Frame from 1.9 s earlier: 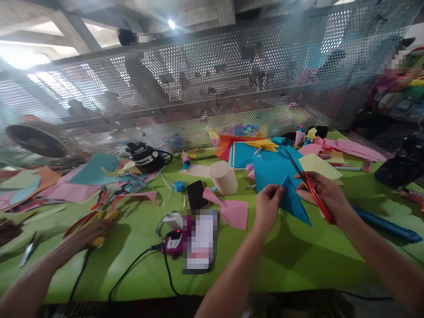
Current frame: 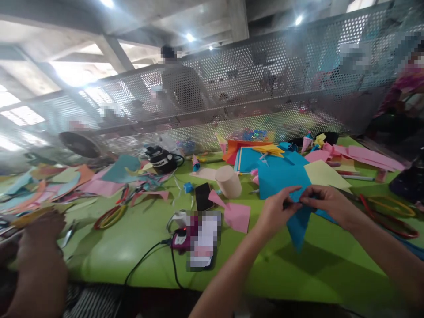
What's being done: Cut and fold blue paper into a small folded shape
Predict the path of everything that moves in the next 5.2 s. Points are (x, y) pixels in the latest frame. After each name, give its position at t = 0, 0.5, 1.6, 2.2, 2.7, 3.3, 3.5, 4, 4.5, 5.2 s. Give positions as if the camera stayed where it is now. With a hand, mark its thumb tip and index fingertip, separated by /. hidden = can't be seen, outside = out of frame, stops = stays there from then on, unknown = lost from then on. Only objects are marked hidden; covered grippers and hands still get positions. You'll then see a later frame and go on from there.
folded blue paper: (298, 216) (302, 198) (301, 207) (296, 200) (294, 204) (295, 206) (294, 205) (291, 194) (294, 198) (295, 198)
left hand: (301, 204)/(300, 186) (298, 196)/(295, 200) (297, 204)/(297, 207) (295, 198)/(289, 204) (290, 198)/(291, 198) (290, 196)/(295, 198) (288, 195)/(294, 203) (292, 196)/(287, 203) (296, 199)/(290, 205) (297, 201)/(292, 203)
right hand: (299, 200)/(302, 203) (310, 194)/(309, 190) (300, 203)/(301, 204) (303, 199)/(306, 198) (304, 199)/(302, 195) (307, 199)/(306, 200) (306, 198)/(305, 200) (310, 191)/(303, 187) (306, 195)/(305, 195) (308, 195)/(307, 194)

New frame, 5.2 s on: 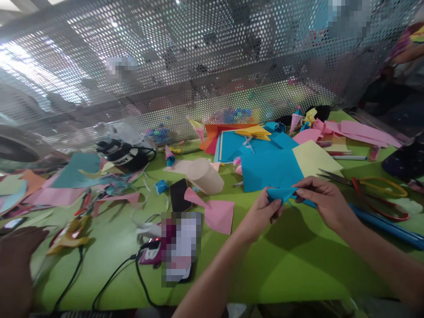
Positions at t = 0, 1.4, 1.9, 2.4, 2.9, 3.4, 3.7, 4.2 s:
left hand: (284, 198)/(278, 199) (278, 194)/(272, 190) (277, 192)/(272, 195) (277, 192)/(276, 195) (276, 195)/(274, 198) (282, 198)/(281, 204) (275, 193)/(278, 202) (284, 202)/(290, 193)
right hand: (297, 190)/(295, 188) (288, 198)/(296, 200) (287, 199)/(293, 198) (286, 200)/(293, 199) (283, 206)/(285, 205) (284, 203)/(285, 201) (286, 201)/(288, 194) (289, 195)/(291, 193)

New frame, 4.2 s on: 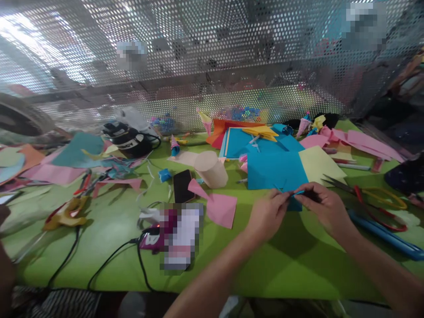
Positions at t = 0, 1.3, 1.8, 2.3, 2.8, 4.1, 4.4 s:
folded blue paper: (293, 199) (297, 191) (295, 192) (298, 202) stops
left hand: (289, 202)/(294, 194) (285, 192)/(291, 189) (285, 194)/(284, 201) (281, 193)/(289, 193) (281, 192)/(282, 198) stops

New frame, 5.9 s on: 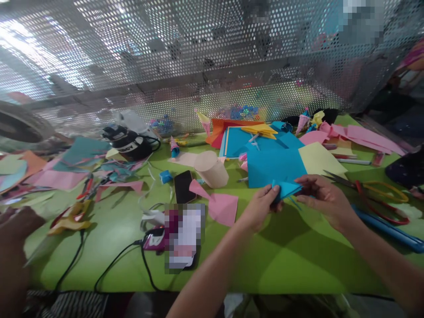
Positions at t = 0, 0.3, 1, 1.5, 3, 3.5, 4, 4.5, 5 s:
folded blue paper: (286, 189) (288, 190) (288, 189) (286, 189) (289, 192) (294, 202) (288, 187) (288, 187) (290, 183)
left hand: (281, 185)/(279, 196) (282, 185)/(282, 196) (286, 188)/(279, 199) (285, 190)/(279, 201) (285, 195)/(278, 205) (293, 204)/(287, 215) (281, 188)/(276, 200) (285, 191)/(281, 200) (277, 188)/(273, 195)
right hand: (297, 197)/(296, 182) (298, 196)/(299, 188) (301, 194)/(300, 187) (297, 192)/(300, 197) (293, 198)/(291, 189) (291, 197)/(293, 201) (299, 191)/(298, 194) (302, 191)/(307, 198) (301, 192)/(299, 175)

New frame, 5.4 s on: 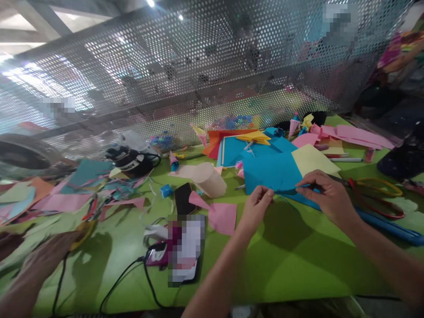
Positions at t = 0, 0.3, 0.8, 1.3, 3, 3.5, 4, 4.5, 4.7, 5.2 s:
folded blue paper: (286, 190) (287, 194) (288, 202) (284, 201) (272, 201) stops
scissors with red and yellow handles: (358, 187) (358, 187) (358, 187) (358, 187) (367, 196) (303, 217) (300, 216) (296, 216) (295, 216) (299, 214)
left hand: (273, 191)/(275, 198) (275, 193)/(276, 196) (284, 201)/(286, 205) (281, 197)/(283, 203) (271, 189)/(273, 198) stops
right hand: (297, 188)/(298, 188) (295, 189)/(296, 188) (292, 190)/(292, 196) (287, 197)/(292, 196) (362, 203)/(350, 187) (300, 225)/(289, 212) unknown

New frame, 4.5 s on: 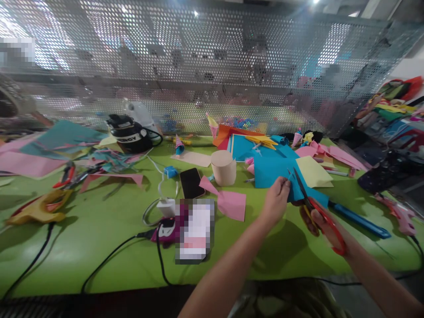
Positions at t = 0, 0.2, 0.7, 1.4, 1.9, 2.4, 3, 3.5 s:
folded blue paper: (293, 188) (293, 188) (293, 190) (293, 190) (292, 190) (291, 191) (297, 198) (301, 192)
scissors with red and yellow handles: (310, 203) (310, 203) (309, 204) (309, 203) (309, 202) (351, 182) (354, 191) (354, 191)
left hand: (290, 182)/(289, 189) (290, 182)/(289, 189) (290, 182)/(288, 190) (290, 181)/(287, 191) (291, 180)/(287, 191) (293, 181)/(291, 189) (297, 192)/(296, 197) (292, 189)/(289, 195)
right hand: (309, 210)/(298, 207) (309, 210)/(298, 206) (308, 210)/(300, 205) (305, 213)/(300, 209) (304, 212)/(299, 210) (355, 191)/(352, 183) (315, 189)/(307, 185) (311, 187)/(310, 190)

